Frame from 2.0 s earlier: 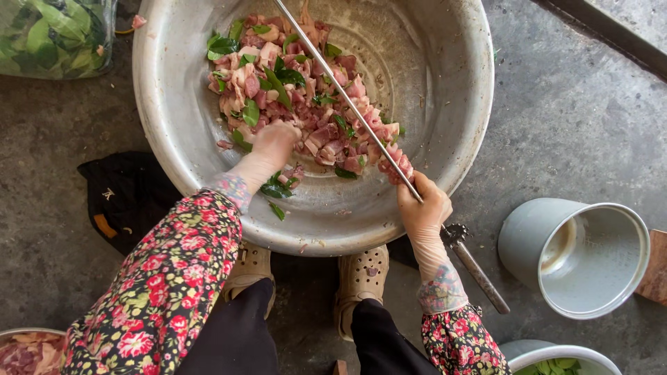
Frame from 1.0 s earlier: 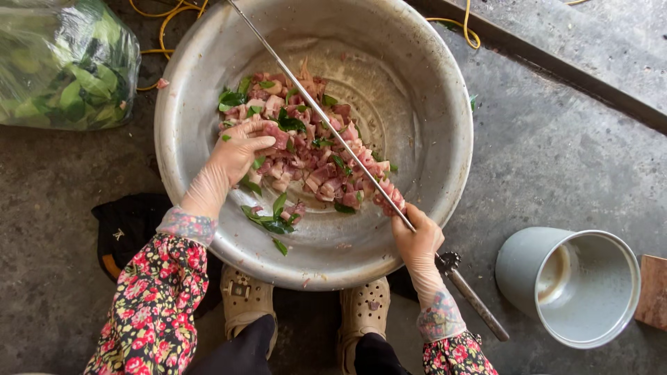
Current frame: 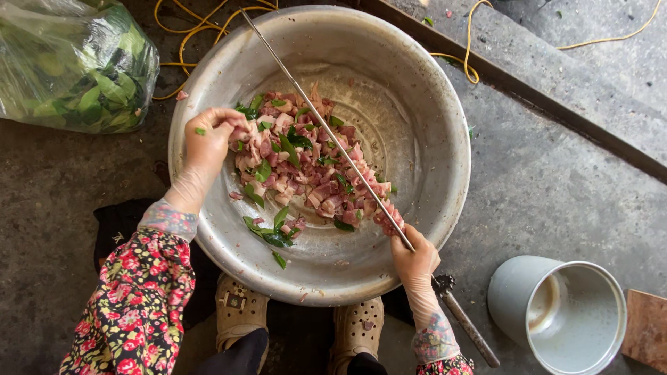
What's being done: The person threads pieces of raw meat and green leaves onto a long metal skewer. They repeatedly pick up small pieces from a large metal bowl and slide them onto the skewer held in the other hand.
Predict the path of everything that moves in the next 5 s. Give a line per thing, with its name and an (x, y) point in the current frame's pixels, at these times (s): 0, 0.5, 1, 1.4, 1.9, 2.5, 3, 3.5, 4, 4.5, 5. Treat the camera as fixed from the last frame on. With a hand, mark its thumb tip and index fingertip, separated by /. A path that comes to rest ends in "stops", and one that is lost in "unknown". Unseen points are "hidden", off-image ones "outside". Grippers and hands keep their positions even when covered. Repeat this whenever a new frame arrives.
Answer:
long pronged metal skewer: (369, 187) (364, 191) (353, 211) (358, 200) (366, 192) (359, 197) (356, 194) (359, 197) (359, 194) (365, 211) (365, 219)
pink raw meat piece: (238, 129) (211, 87) (161, 68) (258, 107) hidden hidden hidden hidden hidden hidden hidden
pink raw meat piece: hidden hidden hidden hidden hidden hidden hidden (252, 137) (249, 130) (210, 96) (187, 61)
left hand: (237, 121)/(240, 116) (202, 81)/(201, 74) (155, 62)/(154, 55) (253, 109)/(261, 101) (269, 155)/(266, 148) (251, 148)/(250, 145) (263, 152)/(262, 152) (250, 140)/(259, 138) (250, 127)/(258, 128) (204, 98)/(208, 86) (190, 74)/(194, 61)
right hand: (396, 233)/(401, 224) (402, 241)/(406, 232) (405, 254)/(407, 245) (397, 241)/(399, 236) (394, 237)/(400, 233) (390, 234)/(396, 229) (388, 233)/(395, 228) (389, 234)/(395, 228) (389, 235)/(396, 229) (414, 257)/(416, 248) (428, 268)/(432, 258)

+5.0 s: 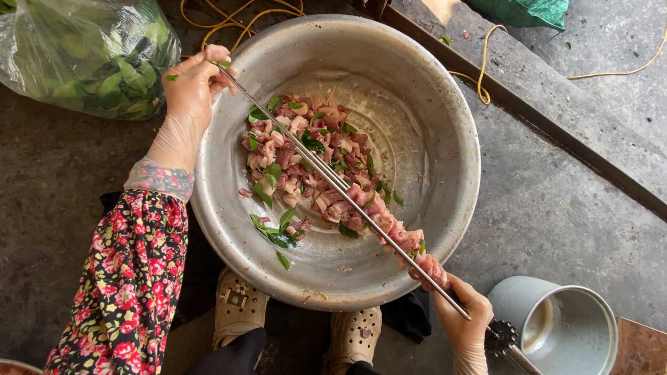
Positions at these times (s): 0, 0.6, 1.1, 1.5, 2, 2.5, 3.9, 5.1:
long pronged metal skewer: (377, 227) (400, 211) (391, 221) (382, 209) (373, 203) stops
pink raw meat piece: (217, 55) (369, 153) hidden hidden hidden hidden hidden hidden
small bunch of green leaves: hidden hidden hidden hidden hidden hidden (281, 150) (260, 117)
left hand: (219, 68)/(224, 55) (361, 181)/(375, 140) (304, 123)/(306, 107) (334, 165)/(343, 157) (297, 153)/(300, 151) (297, 154)/(300, 156) (284, 157)/(284, 145) (255, 111)/(253, 103)
right hand: (438, 281)/(443, 272) (431, 267)/(437, 261) (425, 266)/(431, 260) (412, 262)/(418, 256) (404, 251)/(409, 247) stops

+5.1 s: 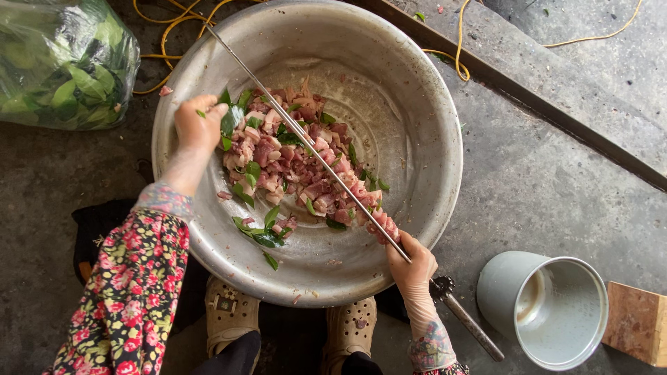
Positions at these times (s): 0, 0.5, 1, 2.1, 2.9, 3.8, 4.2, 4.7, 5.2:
long pronged metal skewer: (353, 197) (354, 198) (355, 201) (354, 198) (350, 212) (355, 201) stops
small bunch of green leaves: (230, 115) (239, 122) (241, 127) (240, 93) (153, 41) hidden hidden hidden hidden
pink raw meat piece: hidden hidden hidden hidden hidden hidden hidden (242, 140) (214, 104)
left hand: (224, 109)/(221, 101) (230, 116)/(241, 112) (229, 124)/(231, 121) (233, 86)/(237, 76) (139, 37)/(138, 33) (260, 146)/(262, 141) (241, 134)/(246, 124) (246, 133)/(250, 125) (217, 110)/(219, 97)

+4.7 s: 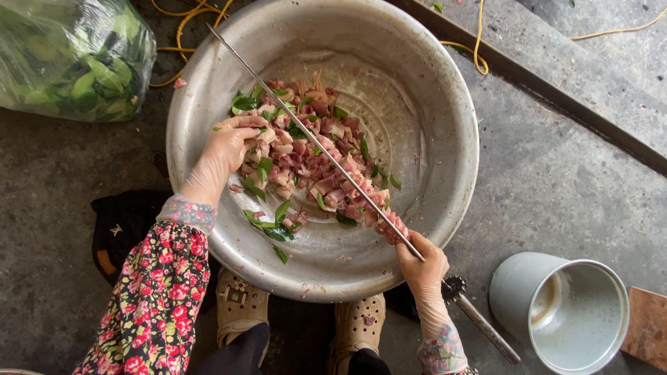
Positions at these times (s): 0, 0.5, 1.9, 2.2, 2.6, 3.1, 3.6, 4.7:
long pronged metal skewer: (366, 197) (368, 197) (362, 217) (366, 215) (379, 199) (375, 203) (375, 193) (368, 213)
pink raw meat piece: (253, 133) (226, 97) (177, 50) (231, 74) hidden hidden hidden hidden
pink raw meat piece: hidden hidden hidden hidden hidden (279, 152) (238, 95) (217, 69)
left hand: (257, 127)/(262, 118) (229, 103)/(231, 90) (174, 55)/(175, 49) (234, 75)/(239, 75) (292, 157)/(301, 156) (273, 151)/(280, 151) (228, 95)/(232, 91) (212, 68)/(219, 66)
right hand: (400, 239)/(405, 231) (401, 239)/(406, 230) (404, 250)/(405, 244) (403, 245)/(404, 239) (405, 236)/(409, 230) (403, 240)/(409, 233) (407, 241)/(412, 233) (414, 250)/(418, 242)

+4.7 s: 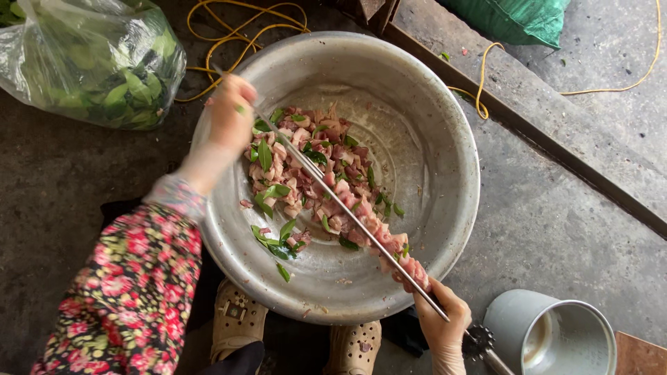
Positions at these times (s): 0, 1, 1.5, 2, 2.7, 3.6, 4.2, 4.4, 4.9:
long pronged metal skewer: (375, 241) (373, 242) (380, 246) (371, 252) (370, 248) (374, 234) (377, 215) (376, 218) (384, 235)
pink raw meat piece: (248, 94) (247, 105) (247, 95) (235, 106) (236, 104) (326, 153) hidden hidden hidden
left hand: (243, 92)/(251, 92) (212, 68)/(223, 74) (225, 74)/(225, 72) (193, 65)/(196, 65) (203, 64)/(206, 61) (307, 128)/(314, 136) (334, 150)/(338, 152) (337, 195)/(338, 202) (322, 237)/(322, 230)
right hand: (418, 281)/(422, 273) (424, 288)/(428, 279) (426, 287)/(431, 276) (421, 288)/(429, 279) (421, 290)/(429, 279) (402, 277)/(407, 268) (402, 263)/(407, 256) (400, 265)/(405, 255) (407, 299)/(429, 271)

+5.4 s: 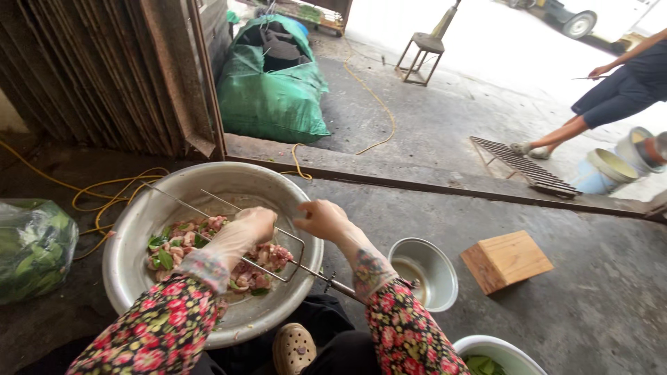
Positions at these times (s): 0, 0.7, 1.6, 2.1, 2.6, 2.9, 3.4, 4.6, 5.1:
long pronged metal skewer: (261, 255) (265, 256) (246, 251) (239, 247) (241, 244) (249, 250) (250, 250) (245, 241) (245, 241)
left hand: (275, 231)/(270, 225) (277, 247)/(283, 223) (306, 245)/(309, 227) (293, 258)/(295, 244) (287, 255)/(284, 244) (309, 260)/(307, 250) (306, 263)/(303, 255) (300, 239)/(300, 230) (307, 218)/(308, 214)
right hand: (297, 223)/(300, 208) (278, 233)/(275, 229) (303, 243)/(303, 243) (299, 263)/(312, 241) (313, 220)/(312, 216) (318, 251)/(318, 245) (314, 259)/(314, 254) (342, 191)/(348, 180) (341, 208)/(342, 208)

